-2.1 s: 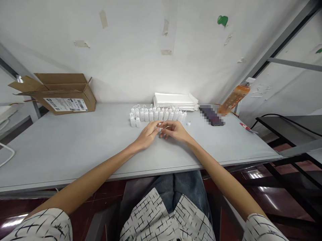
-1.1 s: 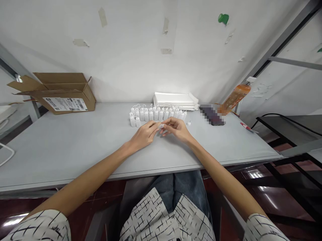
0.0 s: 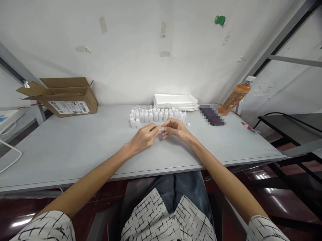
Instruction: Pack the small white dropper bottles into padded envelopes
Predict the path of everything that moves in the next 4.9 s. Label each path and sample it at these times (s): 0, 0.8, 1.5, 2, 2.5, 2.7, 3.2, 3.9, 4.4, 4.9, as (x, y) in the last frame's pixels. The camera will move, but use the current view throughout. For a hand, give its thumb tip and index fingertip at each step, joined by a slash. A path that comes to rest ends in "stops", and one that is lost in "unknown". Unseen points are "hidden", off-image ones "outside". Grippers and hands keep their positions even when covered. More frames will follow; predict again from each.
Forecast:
small white dropper cap: (189, 124) (189, 124) hidden hidden (167, 131) (164, 131) (161, 129) hidden hidden hidden
left hand: (159, 132)/(163, 129) (160, 131)/(163, 130) (159, 135)/(165, 130) (159, 132)/(160, 133) (157, 126)/(159, 131) (156, 126)/(157, 130) (152, 124)/(154, 128) stops
right hand: (164, 128)/(164, 128) (163, 128)/(163, 128) (186, 112)/(187, 118) (186, 122)/(188, 123) (168, 134)/(167, 132) (164, 134)/(164, 130) (159, 125)/(164, 135) (158, 129)/(162, 136) stops

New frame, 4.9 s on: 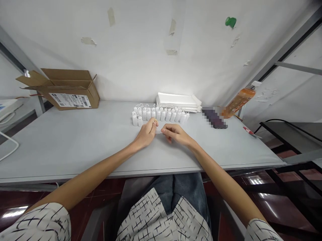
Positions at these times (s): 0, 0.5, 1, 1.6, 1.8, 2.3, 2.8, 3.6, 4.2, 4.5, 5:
small white dropper bottle: (158, 131) (158, 130) (159, 130) (159, 129) (159, 128) (162, 136) (162, 136) (161, 124) stops
small white dropper cap: hidden (163, 130) (163, 130) (163, 129) (163, 129) hidden hidden (164, 124) stops
left hand: (156, 123)/(156, 127) (157, 122)/(157, 126) (157, 123)/(158, 127) (156, 122)/(157, 125) (155, 120)/(157, 124) (162, 128)/(161, 136) (160, 130)/(160, 135) (159, 123)/(161, 126) stops
right hand: (161, 130)/(167, 136) (161, 130)/(165, 136) (161, 130)/(164, 135) (161, 128)/(169, 138) (167, 121)/(170, 135) (162, 128)/(162, 128) (162, 128)/(162, 131) (172, 118)/(173, 122) (171, 120)/(172, 123) (169, 121)/(171, 124) (169, 122)/(171, 124)

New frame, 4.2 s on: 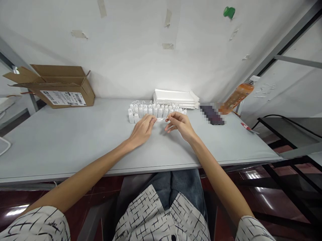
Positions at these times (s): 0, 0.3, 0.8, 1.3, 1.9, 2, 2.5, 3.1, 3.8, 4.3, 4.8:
small white dropper bottle: (157, 120) (158, 120) (158, 121) (158, 120) (158, 121) (158, 121) (158, 121) (151, 121) (141, 121) stops
left hand: (155, 119)/(156, 124) (154, 119)/(156, 124) (155, 120)/(157, 124) (154, 120)/(156, 124) (154, 120)/(155, 125) (154, 120)/(155, 126) (155, 119)/(156, 127) (124, 97)/(132, 104) (121, 95)/(129, 104) (121, 96)/(128, 106) (121, 96)/(127, 106)
right hand: (167, 117)/(169, 120) (166, 118)/(168, 121) (166, 119)/(168, 121) (166, 119)/(167, 121) (164, 120)/(166, 122) (163, 120)/(165, 122) (162, 118)/(163, 122) (155, 113)/(154, 116) (143, 113)/(142, 114) (184, 99)/(178, 93) (183, 102)/(182, 103)

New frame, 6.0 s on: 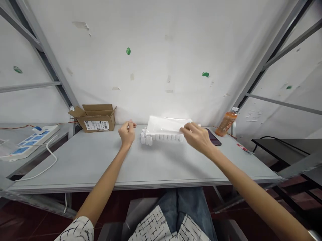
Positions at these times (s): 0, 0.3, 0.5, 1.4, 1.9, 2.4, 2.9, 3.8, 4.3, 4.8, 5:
small white dropper bottle: (150, 141) (150, 141) (150, 141) (150, 142) (176, 143) (186, 144) (181, 144) hidden hidden hidden hidden
small white dropper bottle: (147, 141) (147, 141) (147, 141) (146, 141) (172, 140) (178, 142) (178, 144) hidden hidden hidden hidden
small white dropper bottle: (184, 137) (184, 137) (184, 137) (184, 137) (184, 137) (184, 137) (184, 137) (184, 137) (184, 137) (189, 143) (182, 146)
white padded envelope: (170, 126) (157, 161) (149, 160) (153, 160) (153, 159) (154, 154) stops
left hand: (131, 120)/(136, 126) (131, 122)/(134, 128) (145, 140)/(144, 145) (154, 169)/(153, 155) (153, 166)/(153, 155) (161, 161)/(158, 151) (170, 162)/(169, 150) stops
right hand: (189, 129)/(183, 132) (169, 161)/(166, 162) (156, 169)/(160, 164) (146, 137)/(146, 137) (174, 136)/(175, 139) (180, 136)/(180, 137) (184, 139)/(184, 142) (176, 151)/(173, 150) (189, 146)/(190, 145) (187, 144)/(189, 143) (181, 146)/(183, 145)

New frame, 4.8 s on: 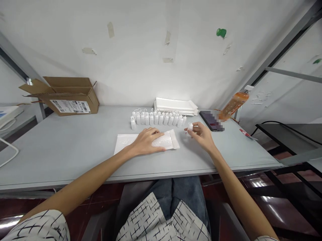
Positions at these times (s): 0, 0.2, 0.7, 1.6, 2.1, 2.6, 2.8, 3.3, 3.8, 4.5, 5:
small white dropper bottle: (189, 129) (181, 133) (172, 136) hidden hidden hidden hidden hidden hidden hidden hidden
small white dropper bottle: (183, 121) (183, 121) (183, 121) (183, 120) (185, 121) (178, 133) (171, 138) hidden hidden hidden hidden
right hand: (187, 130)/(189, 129) (180, 133)/(182, 132) (173, 137)/(172, 140) (190, 118)/(189, 117) (190, 116)/(189, 118) (183, 131)/(181, 133) (174, 137)/(172, 138) (170, 140)/(171, 140) (169, 144)/(167, 145) (170, 144)/(167, 142) (169, 146)/(162, 144)

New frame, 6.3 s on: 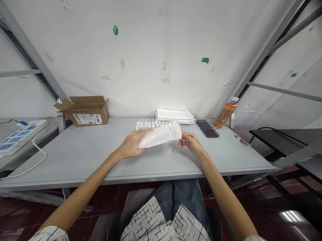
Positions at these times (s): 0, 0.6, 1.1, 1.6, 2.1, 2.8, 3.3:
white padded envelope: (153, 138) (128, 111) (130, 117) stops
white padded envelope: (175, 114) (175, 114) (175, 114) (175, 114) (173, 114) (174, 101) (155, 148)
left hand: (145, 146)/(152, 129) (127, 116)/(131, 106) (129, 119)/(132, 115) (128, 120)/(130, 114) (124, 120)/(126, 120) stops
right hand: (181, 132)/(178, 139) (176, 139)/(174, 144) (175, 138)/(174, 145) (187, 121)/(186, 121) (184, 120)/(179, 115) (187, 107)/(184, 108) (171, 148)/(170, 151)

